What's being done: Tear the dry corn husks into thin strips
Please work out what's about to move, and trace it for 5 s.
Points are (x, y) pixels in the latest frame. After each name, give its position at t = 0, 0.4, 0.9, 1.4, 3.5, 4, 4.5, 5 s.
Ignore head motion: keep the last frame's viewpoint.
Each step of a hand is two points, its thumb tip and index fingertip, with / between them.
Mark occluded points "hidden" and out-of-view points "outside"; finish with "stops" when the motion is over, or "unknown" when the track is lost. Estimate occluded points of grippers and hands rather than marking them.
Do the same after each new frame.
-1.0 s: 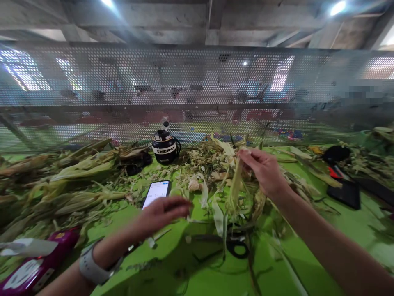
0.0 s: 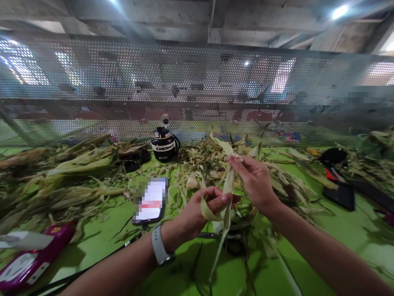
pale folded corn husk: (228, 187) (227, 187) (227, 184) (229, 182) (200, 200) stops
curled pale husk scrap: (202, 189) (202, 189) (202, 189) (202, 189) (202, 189) (202, 183) (208, 156) (207, 169)
left hand: (230, 196)/(222, 201) (229, 196)/(221, 199) (231, 198)/(222, 191) (229, 200)/(232, 206) (194, 218)/(196, 229) stops

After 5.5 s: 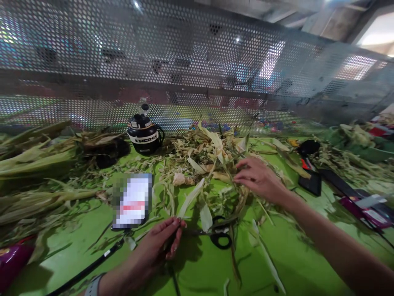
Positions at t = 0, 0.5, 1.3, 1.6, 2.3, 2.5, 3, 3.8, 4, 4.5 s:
pale folded corn husk: (191, 198) (190, 199) (191, 199) (191, 199) (181, 197) (177, 196) (179, 169) (185, 186) (190, 189) (182, 169)
long thin green husk strip: (235, 261) (235, 261) (235, 261) (234, 251) (247, 152) (218, 183) (187, 199) (179, 203) (182, 203) (184, 197)
right hand: (234, 180)/(233, 183) (237, 200)/(235, 203) (232, 212)/(226, 213) (227, 205)/(228, 209) (257, 131)/(260, 131) (228, 164)/(232, 163) (202, 190)/(202, 189) (193, 190)/(193, 194) (200, 184)/(205, 188) (192, 178)/(196, 186)

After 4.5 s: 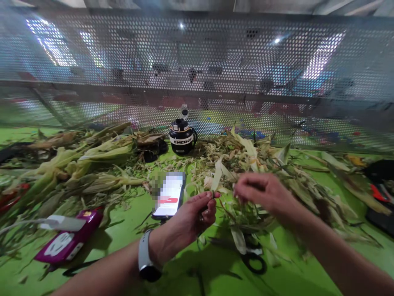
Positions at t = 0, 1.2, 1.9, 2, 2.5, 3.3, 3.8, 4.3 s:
pale folded corn husk: (217, 175) (227, 197) (223, 212) (221, 209) (227, 216) (221, 191) (221, 192) (218, 193)
long thin green husk strip: (225, 206) (224, 214) (223, 221) (224, 221) (227, 222) (214, 217) (218, 218) (214, 214)
left hand: (216, 196)/(217, 198) (223, 206)/(221, 218) (224, 215)/(226, 229) (220, 217)/(227, 229) (211, 230)/(224, 233) (217, 204)/(216, 209) (216, 203)/(215, 212) (217, 204)/(216, 213)
right hand: (229, 186)/(231, 195) (236, 219)/(241, 232) (222, 205)/(222, 210) (221, 202)/(222, 209) (215, 204)/(224, 211) (214, 216)/(212, 215) (224, 222)/(221, 229) (225, 221)/(217, 207)

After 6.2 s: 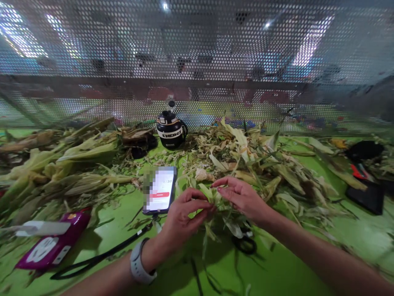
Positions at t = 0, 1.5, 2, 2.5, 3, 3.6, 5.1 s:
pale folded corn husk: (209, 196) (220, 234) (218, 236) (214, 228) (215, 215) (217, 204) (212, 201)
long thin green husk strip: (206, 237) (223, 266) (224, 261) (220, 264) (227, 238) (236, 231) (218, 242)
left hand: (212, 211)/(215, 210) (223, 230)/(221, 236) (217, 232)/(218, 226) (209, 219)/(213, 221) (209, 216)/(216, 214) (203, 198)/(202, 194) (207, 199)/(208, 202)
right hand: (217, 189)/(213, 189) (216, 200)/(212, 183) (228, 219)/(212, 215) (220, 219)/(210, 214) (215, 213)/(216, 216) (227, 208)/(225, 211) (216, 210)/(213, 203)

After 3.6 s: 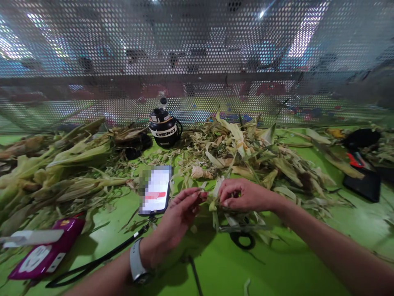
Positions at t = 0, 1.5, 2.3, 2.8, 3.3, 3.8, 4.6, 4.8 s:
pale folded corn husk: (214, 201) (208, 199) (209, 199) (204, 201) (204, 200) (205, 199) (210, 213) (210, 222)
long thin green husk strip: (233, 228) (215, 240) (214, 242) (208, 251) (210, 250) (209, 243) (212, 243) (209, 251)
left hand: (199, 196)/(198, 193) (203, 197)/(204, 200) (203, 206)/(204, 204) (200, 214)/(204, 210) (200, 210)/(203, 208) (197, 209)/(207, 208) (208, 205)/(209, 211) (213, 215)/(210, 214)
right hand: (224, 205)/(222, 208) (212, 208)/(210, 201) (220, 207)/(217, 207) (214, 217)/(209, 221) (210, 216)/(210, 219) (210, 210)/(212, 214) (208, 204)/(212, 207) (207, 203)/(211, 204)

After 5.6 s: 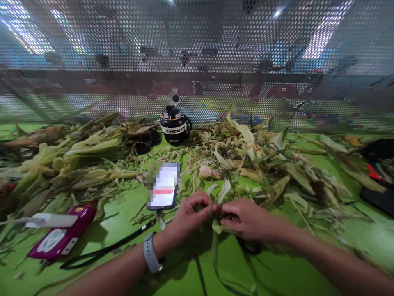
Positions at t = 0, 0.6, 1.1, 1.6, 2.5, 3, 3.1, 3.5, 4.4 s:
pale folded corn husk: (217, 215) (215, 197) (211, 189) (220, 206) (220, 210) (220, 212) (218, 209) (213, 193) (207, 185)
long thin green husk strip: (215, 253) (223, 212) (199, 222) (197, 245) (236, 248) (221, 220) (225, 212) (231, 209) (230, 204)
left hand: (218, 208)/(212, 214) (211, 198)/(208, 203) (204, 189)/(200, 190) (217, 207)/(211, 211) unknown
right hand: (222, 224)/(229, 227) (236, 188)/(237, 198) (240, 176)/(248, 187) (230, 195)/(242, 204) (239, 189)/(241, 208) (233, 174)/(235, 191) (245, 162)/(244, 175) (254, 204)/(253, 207) (249, 212)/(249, 217)

